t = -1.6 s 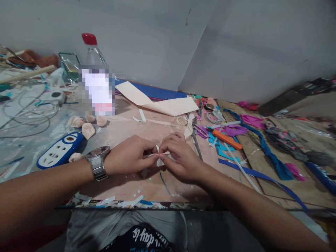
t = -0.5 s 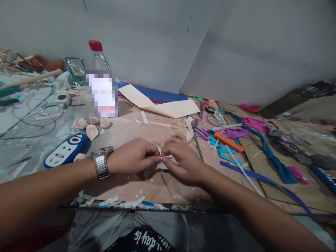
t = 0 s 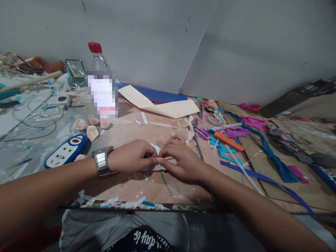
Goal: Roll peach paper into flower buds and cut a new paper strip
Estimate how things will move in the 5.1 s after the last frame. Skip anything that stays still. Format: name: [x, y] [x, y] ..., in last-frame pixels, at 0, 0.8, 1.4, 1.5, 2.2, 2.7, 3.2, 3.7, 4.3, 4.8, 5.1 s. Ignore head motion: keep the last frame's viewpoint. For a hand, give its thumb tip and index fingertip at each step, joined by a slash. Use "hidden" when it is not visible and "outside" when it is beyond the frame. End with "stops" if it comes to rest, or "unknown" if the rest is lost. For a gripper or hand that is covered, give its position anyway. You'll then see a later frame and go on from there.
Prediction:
peach crepe paper strip: [162, 161] [159, 161] [158, 163] [158, 162] [159, 161] [158, 160] [159, 165] [166, 169] [162, 171] [165, 163] [159, 163]
left hand: [162, 161]/[150, 169] [163, 165]/[159, 172] [152, 170]/[157, 172] [157, 167]/[158, 170] [167, 158]/[158, 167] [164, 168]/[161, 170] [161, 161]/[158, 176] [163, 179]/[158, 194] [155, 192]/[156, 194] [147, 197]/[153, 195] [166, 172]/[158, 176]
right hand: [159, 160]/[161, 161] [161, 157]/[160, 159] [163, 159]/[159, 162] [163, 159]/[159, 162] [161, 158]/[160, 159] [162, 157]/[160, 159] [159, 161]/[160, 161] [171, 163]/[172, 164] [167, 163]/[168, 166] [171, 153]/[173, 155] [164, 156]/[165, 157]

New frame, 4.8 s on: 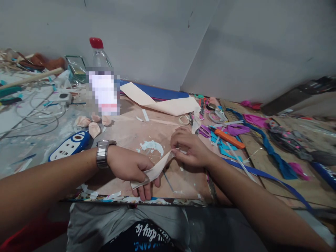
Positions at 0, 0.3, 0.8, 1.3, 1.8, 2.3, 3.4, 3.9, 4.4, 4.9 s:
peach crepe paper strip: [167, 159] [161, 159] [161, 160] [159, 162] [160, 159] [161, 159] [162, 156] [164, 159] [167, 166] [169, 169]
left hand: [150, 191]/[155, 189] [168, 168]/[159, 171] [166, 159]/[162, 171] [155, 171]/[161, 174] [169, 158]/[163, 171] [168, 156]/[161, 168] [157, 167]/[162, 169] [166, 157]/[158, 168] [168, 169]/[159, 181] [171, 174]/[160, 188]
right hand: [173, 150]/[175, 152] [166, 152]/[166, 153] [163, 156]/[162, 157] [165, 157]/[160, 159] [163, 157]/[160, 155] [162, 157]/[162, 157] [168, 151]/[165, 152] [164, 155]/[166, 158] [170, 161]/[170, 164] [170, 164]/[170, 167]

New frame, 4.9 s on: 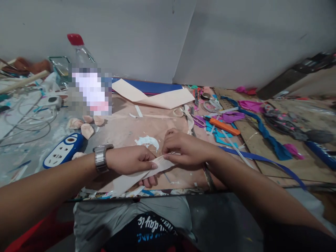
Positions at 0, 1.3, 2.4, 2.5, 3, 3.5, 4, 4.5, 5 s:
peach crepe paper strip: [163, 162] [171, 149] [151, 151] [151, 152] [151, 151] [151, 151] [152, 151] [155, 148] [156, 148]
left hand: [165, 167]/[155, 181] [143, 181]/[153, 183] [153, 157]/[152, 162] [152, 158]/[151, 163] [157, 151]/[151, 161] [157, 147]/[150, 154] stops
right hand: [164, 157]/[165, 160] [177, 139]/[177, 141] [153, 147]/[151, 149] [154, 148]/[151, 150] [154, 148]/[152, 149] [153, 147]/[151, 149] [155, 147]/[152, 149] [155, 147]/[157, 150] [156, 147]/[156, 150]

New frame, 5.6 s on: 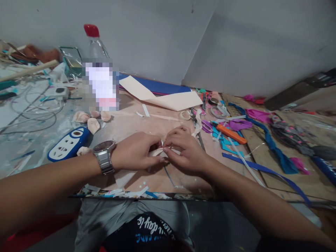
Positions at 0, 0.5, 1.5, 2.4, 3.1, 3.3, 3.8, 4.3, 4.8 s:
peach crepe paper strip: [162, 150] [163, 148] [164, 151] [160, 154] [161, 151] [163, 151] [169, 132] [176, 123] [174, 129]
left hand: [165, 157]/[157, 154] [159, 145]/[154, 155] [165, 152]/[159, 156] [168, 156]/[160, 168] [156, 161]/[163, 164] [153, 165]/[162, 166] [158, 137]/[161, 132] [158, 125]/[153, 111] [159, 125]/[157, 124]
right hand: [164, 148]/[164, 151] [164, 146]/[164, 147] [165, 149]/[166, 154] [161, 154]/[161, 157] [164, 149]/[163, 149] [167, 147]/[166, 149] [176, 133]/[176, 133] [183, 124]/[184, 127] [179, 131]/[179, 133]

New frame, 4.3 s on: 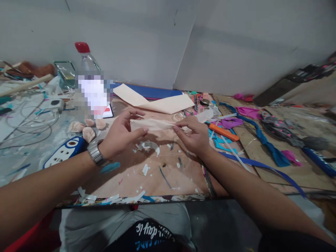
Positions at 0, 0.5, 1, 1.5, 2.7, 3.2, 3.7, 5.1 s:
peach crepe paper strip: [167, 126] [165, 131] [159, 150] [155, 150] [158, 149] [159, 149] [160, 148] [158, 151]
left hand: [150, 129]/[144, 116] [151, 130]/[149, 128] [161, 153]/[153, 162] [164, 152]/[158, 161] [154, 148]/[150, 153] [157, 148]/[150, 153] [156, 149]/[151, 154] [159, 149]/[155, 158]
right hand: [174, 127]/[175, 129] [170, 133]/[170, 135] [158, 150]/[158, 152] [156, 151]/[155, 151] [157, 148]/[158, 149] [158, 146]/[159, 149] [159, 147]/[161, 150] [158, 152]/[156, 152]

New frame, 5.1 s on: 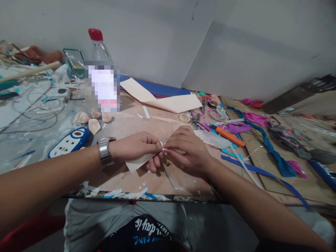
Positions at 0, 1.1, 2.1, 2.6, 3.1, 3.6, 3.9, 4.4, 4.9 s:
left hand: [166, 148]/[162, 157] [164, 147]/[158, 151] [164, 153]/[159, 161] [167, 152]/[161, 165] [172, 153]/[165, 166] [170, 148]/[162, 158] [165, 147]/[158, 154] [160, 148]/[154, 153] [163, 147]/[156, 155]

